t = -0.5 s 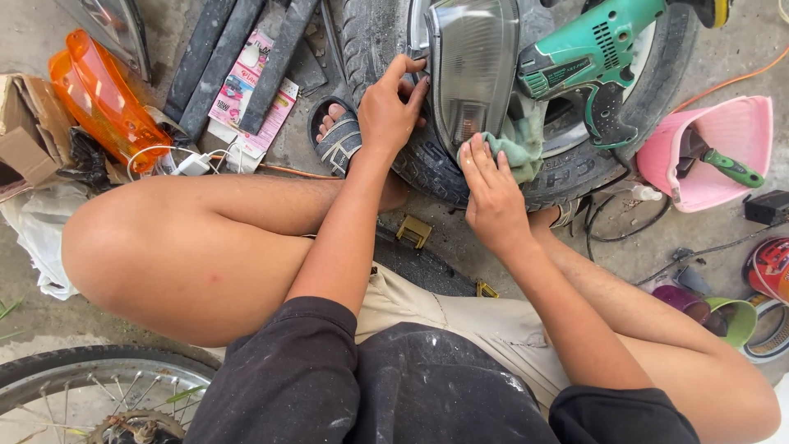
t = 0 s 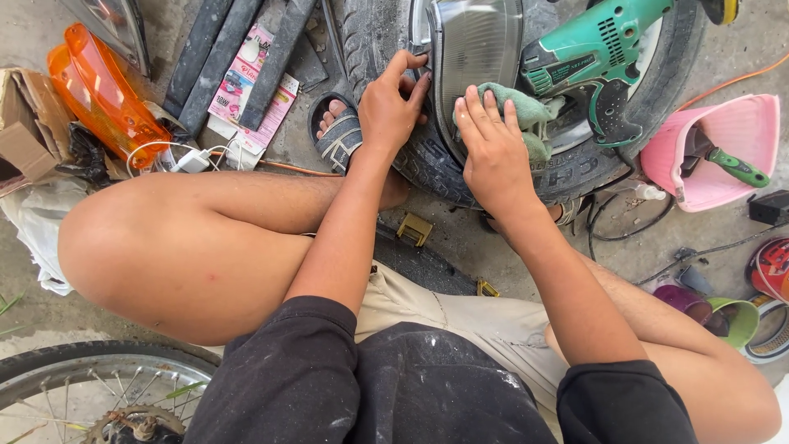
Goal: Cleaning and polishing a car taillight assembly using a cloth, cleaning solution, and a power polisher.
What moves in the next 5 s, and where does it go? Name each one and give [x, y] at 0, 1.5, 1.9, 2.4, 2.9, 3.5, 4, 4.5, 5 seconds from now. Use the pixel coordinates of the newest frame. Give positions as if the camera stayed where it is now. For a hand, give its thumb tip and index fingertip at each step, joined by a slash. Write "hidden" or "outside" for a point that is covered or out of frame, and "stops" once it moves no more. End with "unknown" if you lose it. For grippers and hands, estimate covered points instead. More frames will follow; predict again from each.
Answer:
green cleaning cloth: [520, 121] [517, 44] [523, 82] [518, 132] [494, 70] [491, 75] [500, 95] [514, 116] [521, 168]
right hand: [470, 143]/[461, 102] [476, 20]/outside [484, 100]/[470, 48] [473, 161]/[465, 120] [482, 37]/outside [506, 8]/outside [502, 92]/[492, 36] [498, 143]/[487, 96] [492, 195]/[484, 157]

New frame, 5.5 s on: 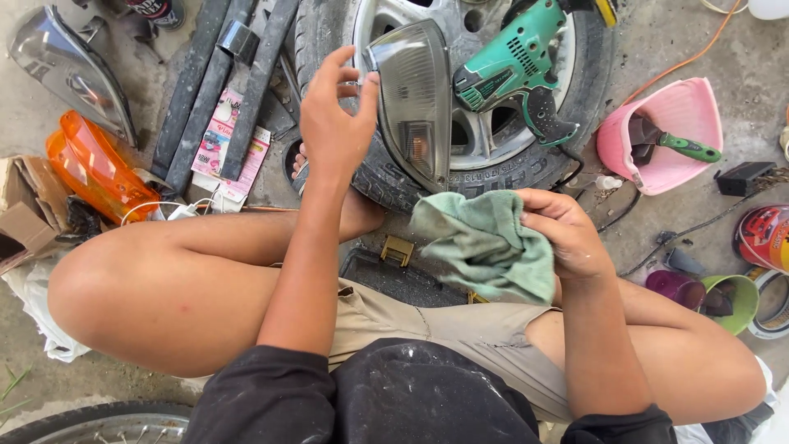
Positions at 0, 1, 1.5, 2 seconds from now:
green cleaning cloth: [488, 244] [491, 213] [513, 234] [515, 220]
left hand: [373, 80]/[354, 52] [494, 187]/[498, 199] [489, 189]/[493, 191] [376, 95]/[372, 97]
right hand: [523, 221]/[505, 202] [507, 215]/[510, 185] [541, 227]/[529, 218] [563, 195]/[546, 184]

